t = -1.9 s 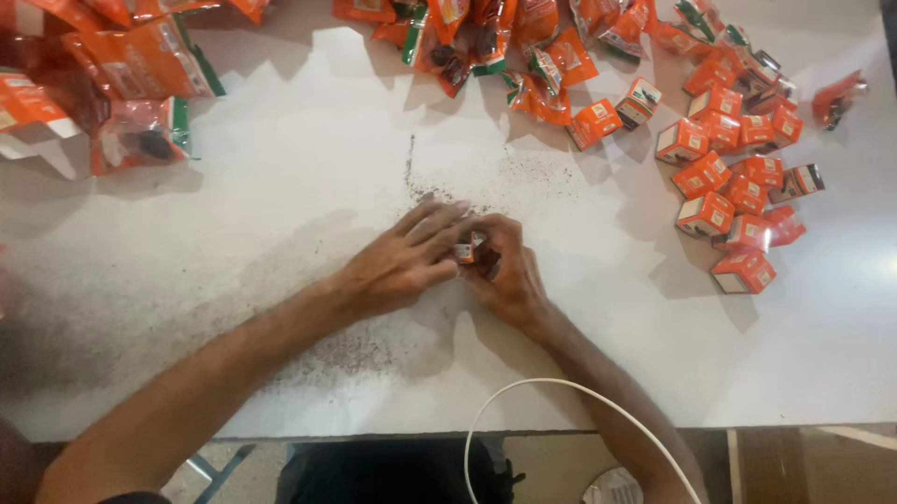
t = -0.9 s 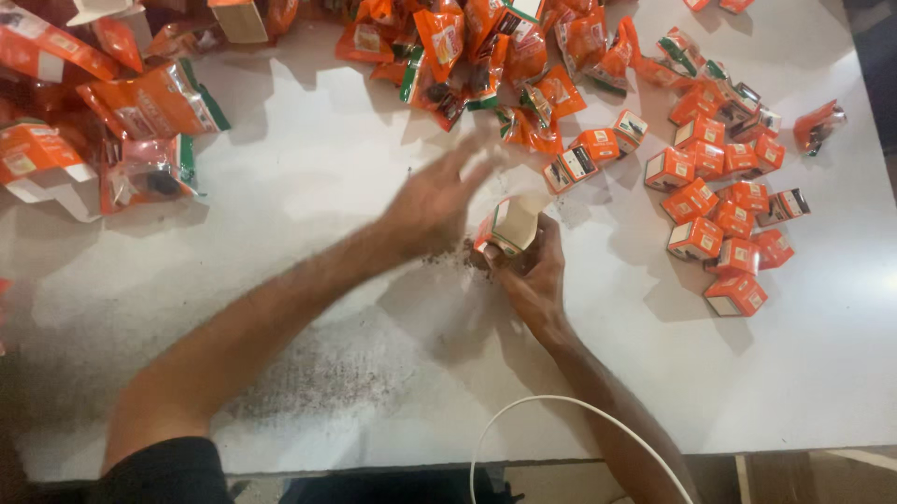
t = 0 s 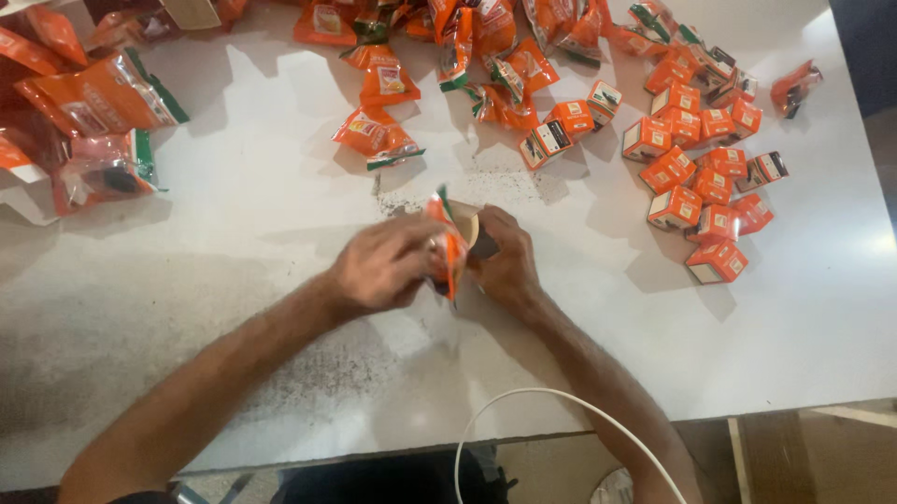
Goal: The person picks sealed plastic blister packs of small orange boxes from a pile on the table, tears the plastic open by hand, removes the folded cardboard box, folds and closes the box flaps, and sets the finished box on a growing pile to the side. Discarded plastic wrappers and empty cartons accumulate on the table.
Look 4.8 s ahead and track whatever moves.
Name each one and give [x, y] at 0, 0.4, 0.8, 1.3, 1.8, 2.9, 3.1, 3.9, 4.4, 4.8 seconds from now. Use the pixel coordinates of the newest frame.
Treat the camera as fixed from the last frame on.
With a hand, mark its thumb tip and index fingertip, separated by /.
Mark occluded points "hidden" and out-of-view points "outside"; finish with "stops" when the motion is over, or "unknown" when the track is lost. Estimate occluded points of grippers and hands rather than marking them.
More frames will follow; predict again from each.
small orange box: [465, 231] [459, 235] [451, 229] [439, 231] [445, 239] [534, 171] stops
small orange box: [191, 13] [191, 13] [191, 13] [191, 13] [191, 13] [191, 13] outside [448, 238] [455, 241] [446, 240]
orange plastic packet: [444, 249] [454, 232] [446, 227] hidden hidden hidden hidden hidden hidden hidden
orange plastic packet: [377, 137] [377, 137] [377, 137] [377, 137] [377, 137] [377, 137] [377, 137] [414, 183] [447, 247] [438, 243]
left hand: [429, 244]/[436, 234] [451, 243]/[447, 222] [448, 221]/[429, 208] [413, 216]/[430, 211] [438, 258]/[446, 232] [225, 26]/outside outside [400, 189]/[410, 172] [435, 258]/[448, 229] [443, 256]/[430, 238]
right hand: [445, 260]/[458, 222] [444, 261]/[453, 216] [450, 257]/[473, 201] [446, 258]/[445, 225] [448, 255]/[474, 220] [497, 210]/[563, 170] [456, 237]/[500, 194] [439, 266]/[460, 216] [445, 262]/[455, 228] [432, 256]/[452, 230]

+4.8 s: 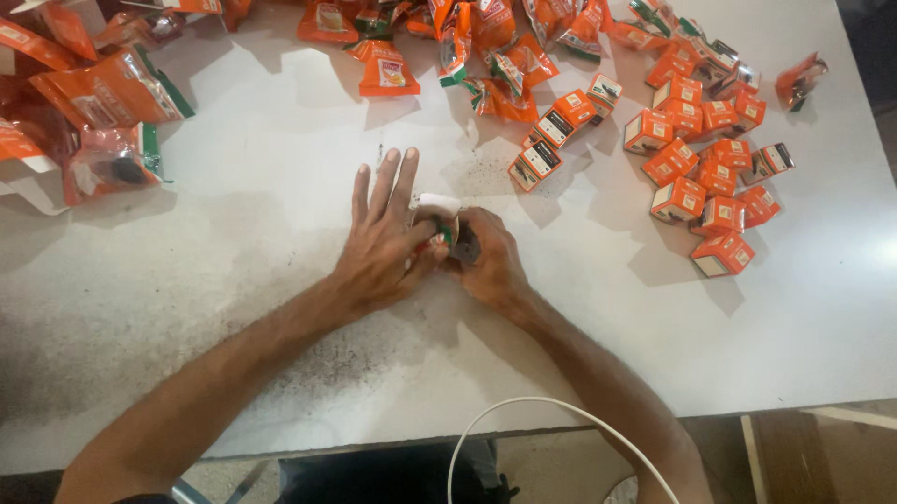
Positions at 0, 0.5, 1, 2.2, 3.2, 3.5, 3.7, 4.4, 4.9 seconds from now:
small orange box: [552, 129] [552, 129] [552, 129] [552, 129] [629, 103] stops
small orange box: [533, 164] [533, 164] [533, 164] [533, 164] [669, 161] stops
small orange box: [446, 232] [431, 229] [424, 227] [442, 237] [627, 139] [638, 148] stops
small orange box: hidden hidden hidden hidden hidden hidden [603, 140] [489, 173] [454, 224]
orange plastic packet: hidden hidden [504, 101] [504, 101] [504, 101] [504, 101] [504, 101] [423, 160] [449, 239]
left hand: [443, 250]/[431, 232] [431, 228]/[406, 203] [416, 239]/[420, 229] [426, 267]/[430, 256] [475, 121]/[481, 71] unknown
right hand: [434, 252]/[453, 225] [431, 261]/[447, 217] [431, 263]/[435, 224] [447, 261]/[456, 205] [558, 165]/[609, 114] [535, 168]/[558, 129] [572, 154]/[580, 126] [479, 208]/[487, 174] [458, 253]/[447, 205]

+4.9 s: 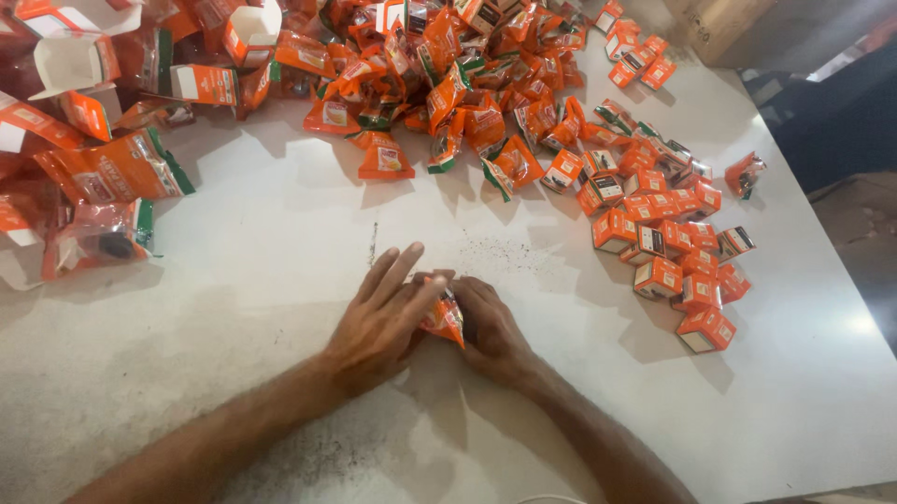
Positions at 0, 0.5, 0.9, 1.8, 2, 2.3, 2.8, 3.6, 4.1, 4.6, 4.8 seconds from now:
small orange box: [446, 301] [434, 297] [415, 297] [441, 299] [443, 299] [450, 295] [576, 200] stops
small orange box: [76, 64] [76, 64] [76, 64] [76, 64] [76, 64] [76, 64] [248, 151] [478, 267] [455, 281] [450, 289] [446, 294]
orange plastic packet: [443, 316] [436, 294] hidden hidden hidden hidden hidden hidden hidden hidden hidden
orange plastic packet: [384, 158] [384, 158] [384, 158] [384, 158] [384, 158] [384, 158] [384, 158] [384, 158] [420, 215] [444, 303] [438, 295]
left hand: [424, 324]/[436, 288] [429, 296]/[422, 272] [415, 294]/[407, 291] [420, 322]/[428, 300] [426, 316]/[429, 300] [425, 326]/[434, 307] unknown
right hand: [449, 331]/[439, 282] [442, 333]/[442, 286] [430, 331]/[432, 290] [440, 329]/[453, 295] [444, 323]/[453, 290] [439, 319]/[452, 266] [445, 290]/[471, 237] [451, 297]/[480, 240] [446, 302]/[464, 262] [430, 321]/[445, 289] [432, 320]/[445, 288]

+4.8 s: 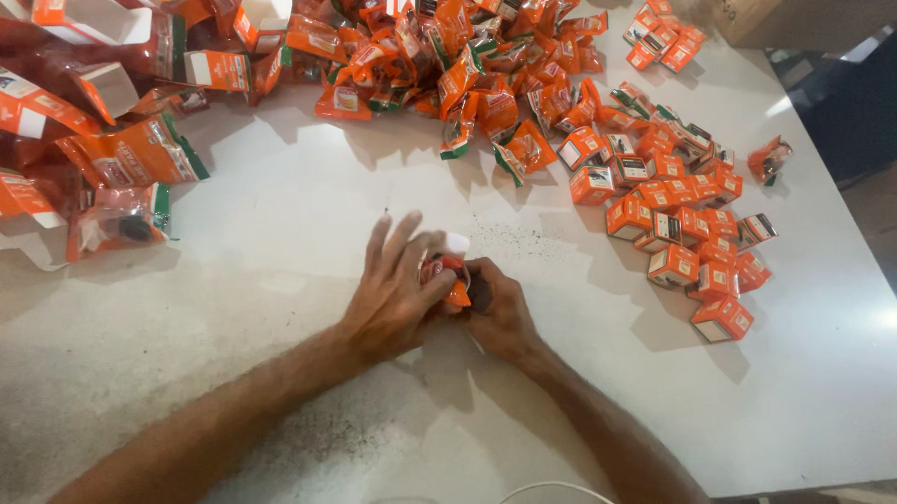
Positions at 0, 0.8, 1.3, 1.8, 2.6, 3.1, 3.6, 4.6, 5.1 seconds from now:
small orange box: [457, 280] [448, 274] [439, 273] [447, 277] [457, 287] [448, 293] [436, 282] [565, 165] [565, 165]
small orange box: [217, 70] [217, 70] [217, 70] [217, 70] [217, 70] [217, 70] [217, 70] [403, 156] [490, 196]
large orange packet with green edge: [136, 153] [136, 153] [136, 153] [136, 153] [136, 153] [136, 153] [136, 153] [136, 153] [113, 163]
left hand: [453, 308]/[449, 276] [440, 270]/[431, 262] [423, 267]/[438, 260] [437, 269]/[444, 249] [441, 291]/[446, 279] [430, 305]/[436, 290] [421, 314]/[446, 293] unknown
right hand: [443, 306]/[456, 274] [443, 300]/[469, 256] [455, 305]/[444, 255] [452, 304]/[450, 275] [449, 304]/[461, 273] [446, 308]/[455, 275] [440, 313]/[449, 256] [447, 290]/[470, 232] [476, 269]/[505, 225]

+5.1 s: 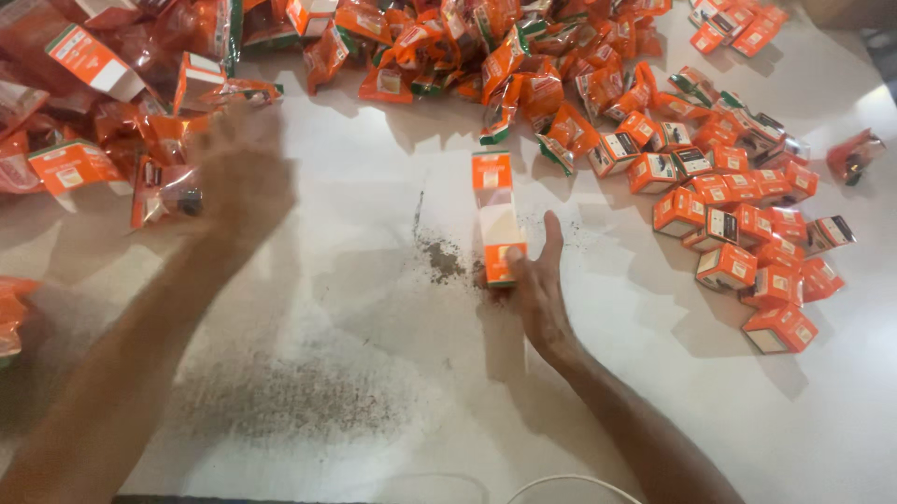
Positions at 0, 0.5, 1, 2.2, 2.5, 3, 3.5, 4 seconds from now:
small orange box: [503, 255] [480, 265] [479, 268] [459, 267] [459, 269] [477, 276] [490, 260] [650, 193]
small orange box: [492, 176] [492, 176] [492, 176] [492, 176] [492, 176] [492, 176] [492, 176] [575, 220]
orange plastic packet: hidden [355, 178] [474, 270] [454, 270] hidden hidden hidden hidden
large orange packet with green edge: [175, 137] [129, 169] stops
left hand: [302, 177]/[277, 126] [363, 197]/[356, 162] [470, 297]/[475, 253] [445, 260]/[454, 260] [456, 261]/[457, 252] [459, 290]/[467, 273] [459, 314]/[460, 273] [546, 216]/[557, 186]
right hand: [512, 257]/[545, 215] [469, 283]/[486, 242] [477, 296]/[479, 247] [468, 299]/[468, 261] [466, 300]/[470, 271] [475, 299]/[494, 258] [496, 279]/[513, 236] [561, 249]/[599, 191]

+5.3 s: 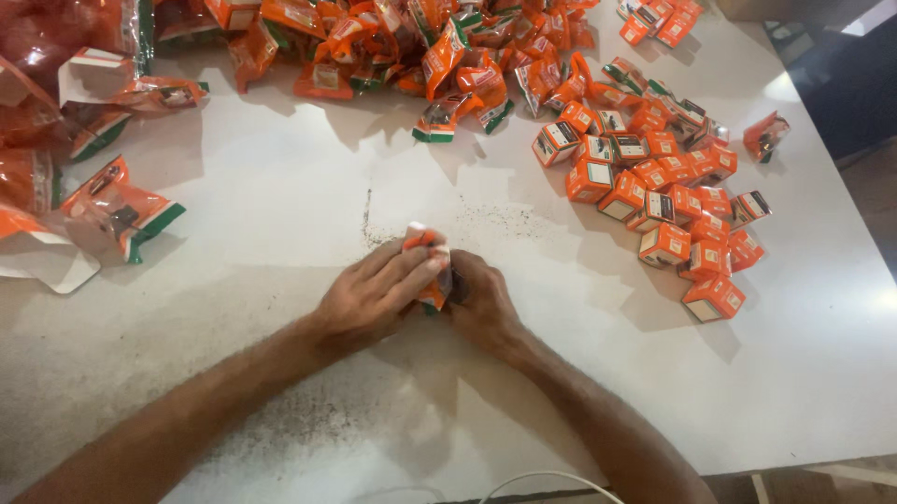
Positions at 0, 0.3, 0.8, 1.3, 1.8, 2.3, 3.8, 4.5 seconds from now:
small orange box: [442, 269] [434, 266] [431, 264] [414, 259] [425, 271] [429, 274] [558, 168] [558, 168]
small orange box: hidden hidden hidden hidden hidden hidden [418, 276] [453, 285]
orange and clear plastic packet: [121, 210] [121, 210] [121, 210] [121, 210] [121, 210] [121, 210] [121, 210] [427, 279]
left hand: [419, 294]/[429, 261] [424, 292]/[428, 263] [426, 281]/[414, 247] [417, 272]/[419, 250] [417, 264]/[424, 247] [415, 291]/[421, 272] [281, 236]/[255, 178] [414, 295]/[416, 280]
right hand: [429, 295]/[433, 260] [427, 300]/[436, 254] [425, 301]/[437, 250] [435, 297]/[433, 251] [426, 296]/[431, 256] [427, 297]/[449, 254] [415, 310]/[419, 255] [428, 300]/[439, 261]

